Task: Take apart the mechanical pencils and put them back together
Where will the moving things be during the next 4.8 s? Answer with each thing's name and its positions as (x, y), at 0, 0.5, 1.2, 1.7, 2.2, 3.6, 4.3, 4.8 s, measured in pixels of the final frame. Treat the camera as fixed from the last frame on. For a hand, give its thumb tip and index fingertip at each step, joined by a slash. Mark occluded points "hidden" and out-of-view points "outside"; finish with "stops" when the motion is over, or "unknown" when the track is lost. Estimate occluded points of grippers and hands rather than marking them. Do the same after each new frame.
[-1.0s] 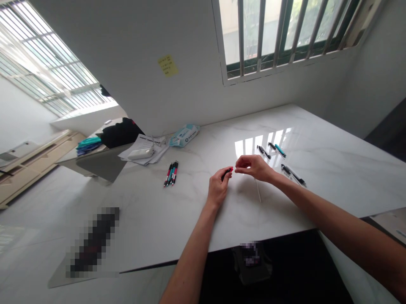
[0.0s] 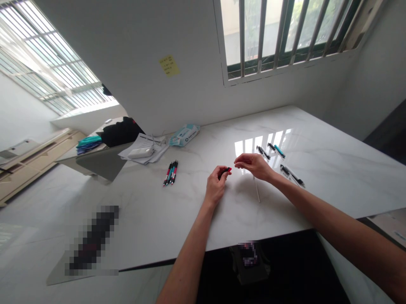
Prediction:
thin white lead tube: (258, 191) (258, 191) (258, 191) (258, 191) (248, 203) (228, 163) (226, 160) (226, 160)
right hand: (235, 165)/(235, 165) (234, 170)/(235, 167) (233, 171)/(232, 170) (260, 184)/(257, 189) (254, 191)/(254, 197) (247, 171)/(244, 171) (240, 174)/(244, 180) (238, 171)/(236, 173)

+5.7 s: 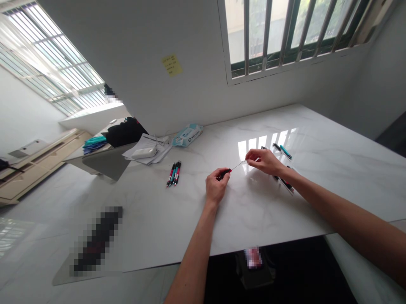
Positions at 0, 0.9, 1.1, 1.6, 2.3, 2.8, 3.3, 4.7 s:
thin white lead tube: (239, 165) (245, 171) (244, 170) (240, 166) (234, 162) (236, 165) hidden hidden
black grip section of red pencil: hidden (233, 175) (232, 175) (237, 168) (248, 153) (245, 156) (242, 166) (240, 169)
left hand: (230, 173)/(230, 170) (237, 176)/(239, 173) (238, 176)/(240, 172) (235, 174)/(235, 167) (229, 170)/(230, 167) (230, 171)/(231, 168) (235, 174)/(235, 170) (235, 174)/(236, 171)
right hand: (248, 162)/(247, 162) (241, 174)/(239, 169) (237, 175)/(236, 173) (241, 169)/(235, 169) (246, 156)/(246, 153) (244, 160)/(243, 156) (240, 170)/(239, 167) (243, 168)/(245, 170)

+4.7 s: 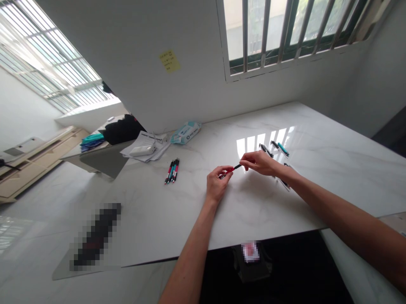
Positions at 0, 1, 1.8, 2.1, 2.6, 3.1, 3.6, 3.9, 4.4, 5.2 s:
red mechanical pencil: (230, 171) (231, 170) (232, 170) (231, 170) (232, 171) (230, 173) (229, 172) (230, 172) (231, 171) (173, 167)
left hand: (233, 171)/(234, 168) (233, 171)/(235, 168) (234, 172)/(235, 169) (234, 172)/(235, 169) (234, 172)/(235, 170) (232, 173)/(230, 166) (228, 169)/(229, 165) (227, 168)/(227, 164) (231, 172)/(234, 168) (177, 168)/(177, 168)
right hand: (241, 165)/(242, 168) (240, 165)/(242, 167) (240, 168)/(240, 167) (239, 167)/(241, 168) (240, 169)/(241, 168) (236, 172)/(238, 172) (236, 172)/(238, 171) (237, 171)/(238, 170) (238, 165)/(238, 164) (256, 146)/(254, 148)

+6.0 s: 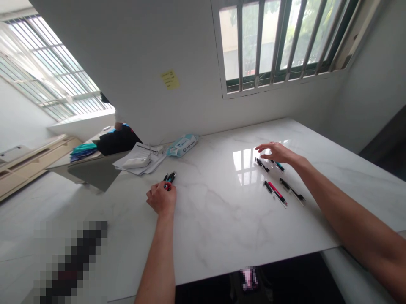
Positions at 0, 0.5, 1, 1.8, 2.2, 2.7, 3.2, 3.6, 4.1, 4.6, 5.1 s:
red mechanical pencil: (167, 186) (179, 183) (180, 183) (177, 187) stops
black pencil grip section: (258, 162) (258, 162) (258, 160) (243, 169) (234, 165) (235, 167) (236, 167) (237, 167) (238, 167) (239, 167) (235, 161)
left hand: (171, 186)/(171, 185) (181, 181)/(182, 178) (183, 180)/(184, 178) (242, 174)/(240, 169) (238, 168)/(239, 163) (238, 168)/(240, 166) (240, 168)/(241, 166) (241, 168)/(242, 166) (242, 168)/(243, 167) (244, 169)/(245, 168) (240, 163)/(239, 162)
right hand: (262, 156)/(256, 150) (259, 161)/(255, 156) (258, 160)/(254, 157) (246, 166)/(246, 163) (248, 157)/(248, 157) (255, 157)/(251, 158) (245, 165)/(244, 161) (244, 165)/(244, 162) (244, 164)/(243, 164) (246, 166)/(247, 169) (245, 162)/(247, 168)

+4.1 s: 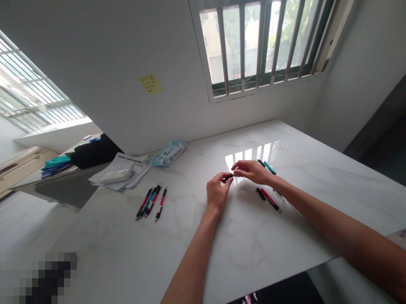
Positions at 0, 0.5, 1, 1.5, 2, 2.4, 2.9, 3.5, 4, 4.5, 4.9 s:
black pencil grip section: (228, 177) (230, 177) (224, 171) (221, 171) (223, 172) (225, 171) (230, 173) (226, 171) hidden hidden hidden
black and clear pencil barrel: (260, 173) (260, 173) (260, 173) (260, 173) (260, 173) (254, 164) (234, 180) (229, 177) (232, 174) (232, 176) (234, 177)
left hand: (232, 177)/(233, 176) (235, 179)/(236, 177) (229, 173)/(229, 172) (224, 171)/(225, 172) (226, 171)/(227, 172) (230, 173)/(231, 173) (237, 176)/(237, 176) (232, 174)/(230, 172) (234, 176)/(232, 174) (235, 177)/(235, 175) (238, 178)/(237, 176)
right hand: (235, 173)/(233, 172) (236, 176)/(238, 178) (235, 171)/(238, 177) (257, 162)/(256, 161) (257, 165)/(255, 162) (250, 161)/(249, 159) (235, 176)/(236, 174) (254, 174)/(253, 170) (242, 169)/(240, 169) (240, 172)/(237, 170) (242, 176)/(241, 170)

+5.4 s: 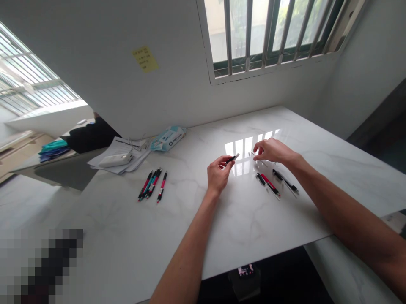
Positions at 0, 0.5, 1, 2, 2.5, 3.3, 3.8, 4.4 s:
black and clear pencil barrel: (233, 159) (233, 159) (232, 158) (225, 159) (223, 159) (221, 159) (218, 159) (218, 160)
thin white lead tube: (252, 157) (252, 156) (254, 156) (249, 148) (234, 137) (226, 144) (229, 149) (230, 149)
left hand: (235, 160)/(235, 158) (235, 161)/(235, 159) (234, 161)/(234, 159) (228, 159)/(226, 158) (225, 158)/(225, 159) (225, 158)/(224, 158) (222, 158)/(221, 157) (220, 159)/(220, 158)
right hand: (255, 159)/(255, 154) (258, 157)/(253, 153) (258, 158)/(259, 157) (250, 147)/(247, 147) (235, 132)/(236, 135) (231, 149)/(232, 154) (236, 150)/(235, 154) (239, 142)/(239, 141)

